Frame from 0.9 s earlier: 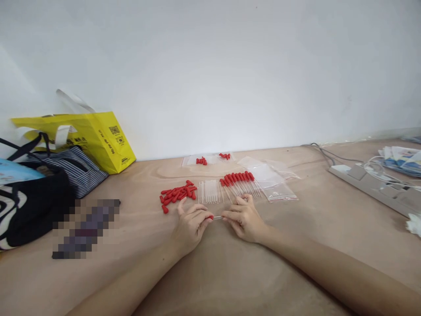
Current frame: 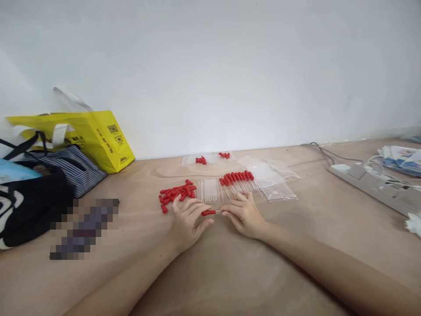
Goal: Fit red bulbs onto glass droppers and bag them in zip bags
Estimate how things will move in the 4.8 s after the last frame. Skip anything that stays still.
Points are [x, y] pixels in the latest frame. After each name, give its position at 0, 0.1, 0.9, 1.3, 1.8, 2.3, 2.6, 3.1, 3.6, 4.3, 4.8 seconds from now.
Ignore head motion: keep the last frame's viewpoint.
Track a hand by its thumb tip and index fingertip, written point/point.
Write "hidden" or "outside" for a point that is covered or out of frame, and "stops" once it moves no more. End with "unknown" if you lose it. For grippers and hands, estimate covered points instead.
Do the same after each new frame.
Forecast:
red rubber bulb: [209, 212] [208, 213] [213, 199] [221, 183] stops
clear glass dropper tube: [220, 212] [220, 212] [223, 203] [225, 199] [228, 194] stops
red rubber bulb: [164, 209] [164, 209] [164, 209] [164, 208] [164, 207] [164, 209] [180, 210] [206, 217] [205, 217] [211, 209] [210, 209]
clear glass dropper tube: hidden hidden hidden hidden hidden hidden [221, 192] [228, 214] [225, 214] [220, 208] [219, 209]
left hand: [213, 219]/[213, 212] [212, 217]/[212, 213] [206, 212]/[204, 200] [187, 204]/[181, 198] [172, 209]/[168, 202] [162, 211]/[164, 209] [180, 212]/[181, 212] [209, 219]/[207, 217] [208, 220]/[211, 213] [209, 210]/[214, 209] [212, 211]/[214, 210]
right hand: [224, 214]/[220, 213] [224, 213]/[221, 213] [227, 206]/[227, 208] [228, 186]/[228, 186] [222, 190]/[226, 193] [220, 190]/[223, 191] [224, 194]/[226, 198] [239, 216]/[240, 215] [231, 214]/[234, 212] [228, 210]/[224, 210] [227, 213]/[224, 213]

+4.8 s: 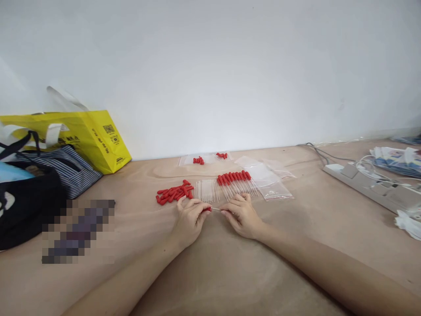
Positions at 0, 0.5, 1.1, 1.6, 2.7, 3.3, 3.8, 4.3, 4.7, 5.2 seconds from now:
red rubber bulb: [207, 209] [211, 215] [207, 212] [208, 214] [216, 178] stops
clear glass dropper tube: [216, 209] [218, 214] [217, 211] [217, 213] [218, 186] [218, 189] [218, 190] stops
red rubber bulb: hidden hidden hidden hidden hidden hidden hidden [183, 194] [205, 220] [206, 219]
left hand: [209, 210]/[211, 210] [211, 214]/[215, 216] [208, 216]/[208, 209] [213, 215]/[213, 217] [183, 198]/[182, 192] [177, 199]/[175, 194] [189, 188]/[182, 193] [190, 192]/[187, 196] [207, 220]/[206, 220] [209, 220]/[211, 216]
right hand: [224, 213]/[221, 213] [226, 215]/[221, 216] [222, 212]/[219, 212] [222, 214]/[220, 216] [221, 187]/[221, 185] [219, 188]/[221, 192] [219, 191]/[220, 190] [218, 187]/[221, 186] [235, 208]/[238, 211] [228, 218]/[231, 211]

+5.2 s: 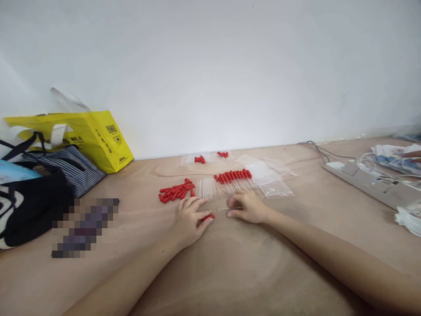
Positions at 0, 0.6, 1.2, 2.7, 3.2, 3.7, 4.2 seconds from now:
red rubber bulb: [208, 217] [207, 210] [211, 213] [215, 177] stops
clear glass dropper tube: [225, 209] [220, 207] [219, 213] [219, 186] [218, 187] [220, 189] [222, 190]
left hand: [210, 218]/[213, 214] [208, 211]/[211, 209] [212, 214]/[214, 217] [178, 196]/[177, 189] [179, 197]/[177, 193] [192, 196]/[186, 197] [190, 193]/[187, 195]
right hand: [229, 215]/[232, 209] [228, 207]/[229, 210] [225, 213]/[222, 215] [222, 186]/[222, 188] [219, 186]/[220, 188] [218, 190]/[218, 190] [235, 207]/[238, 208]

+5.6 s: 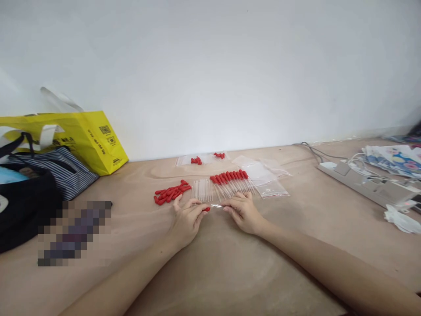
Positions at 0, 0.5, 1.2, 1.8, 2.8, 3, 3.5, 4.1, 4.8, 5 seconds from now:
red rubber bulb: [207, 209] [205, 211] [207, 216] [206, 214] [211, 179] [210, 179] stops
clear glass dropper tube: [217, 206] [214, 211] [214, 214] [213, 213] [213, 187] [212, 188] [213, 194] stops
red rubber bulb: hidden hidden hidden hidden hidden hidden [174, 197] [191, 205] [203, 213] [202, 209]
clear glass dropper tube: hidden hidden hidden hidden hidden hidden hidden [222, 197] [217, 210] [218, 209]
left hand: [205, 210]/[210, 209] [207, 211]/[210, 214] [209, 216]/[211, 220] [209, 214]/[209, 217] [176, 196]/[175, 193] [177, 197]/[174, 194] [179, 198]/[174, 198] [186, 206]/[185, 207] [202, 214]/[205, 212] [202, 210]/[204, 212]
right hand: [225, 208]/[221, 208] [221, 214]/[218, 213] [219, 215]/[216, 217] [218, 213]/[215, 217] [214, 186]/[215, 184] [213, 186]/[214, 185] [221, 195]/[223, 197] [226, 203]/[229, 207] [224, 213]/[228, 212] [225, 208]/[227, 210]

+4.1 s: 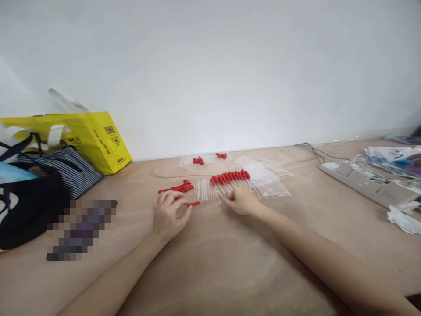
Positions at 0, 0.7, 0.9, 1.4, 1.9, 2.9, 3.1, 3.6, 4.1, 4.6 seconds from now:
red rubber bulb: [193, 204] [205, 212] [205, 208] [208, 209] [209, 213] [205, 212] [206, 215] [206, 217] [204, 216] [223, 175]
clear glass dropper tube: [224, 197] [220, 209] [220, 208] [217, 208] [216, 212] [217, 211] [217, 213] [217, 214] [215, 214] [227, 182]
left hand: [189, 205]/[188, 206] [205, 213]/[208, 211] [204, 209]/[206, 211] [207, 210]/[210, 211] [211, 213]/[212, 216] [208, 215]/[210, 213] [210, 216]/[212, 215] [212, 219]/[213, 218] [210, 218]/[210, 214] [182, 197]/[181, 193]
right hand: [228, 202]/[231, 206] [226, 212]/[230, 211] [227, 207]/[229, 209] [225, 211]/[220, 210] [224, 213]/[219, 214] [223, 213]/[221, 215] [223, 213]/[222, 216] [221, 214]/[219, 218] [219, 216]/[218, 217] [228, 179]/[228, 180]

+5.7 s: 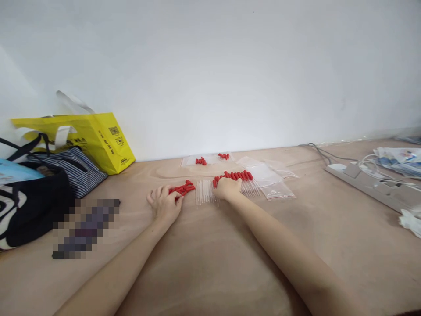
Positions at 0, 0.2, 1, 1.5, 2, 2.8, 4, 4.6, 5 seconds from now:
red rubber bulb: [177, 199] [177, 199] [207, 220] [211, 217] [212, 213] [214, 218] [215, 220] [211, 218] [208, 213]
clear glass dropper tube: hidden hidden [229, 215] [226, 215] [224, 211] [221, 217] [221, 219] [221, 217] [217, 214]
left hand: [181, 196]/[180, 198] [181, 195]/[180, 198] [205, 221]/[208, 217] [210, 217]/[211, 218] [210, 214]/[214, 213] [214, 217]/[217, 220] [218, 220]/[217, 223] [217, 217]/[216, 220] [212, 213]/[212, 212]
right hand: [218, 191]/[219, 190] [217, 189]/[219, 190] [238, 218]/[242, 219] [233, 217]/[237, 215] [232, 210]/[233, 214] [229, 217]/[225, 219] [226, 217]/[228, 223] [225, 216]/[225, 219] [224, 216]/[224, 217]

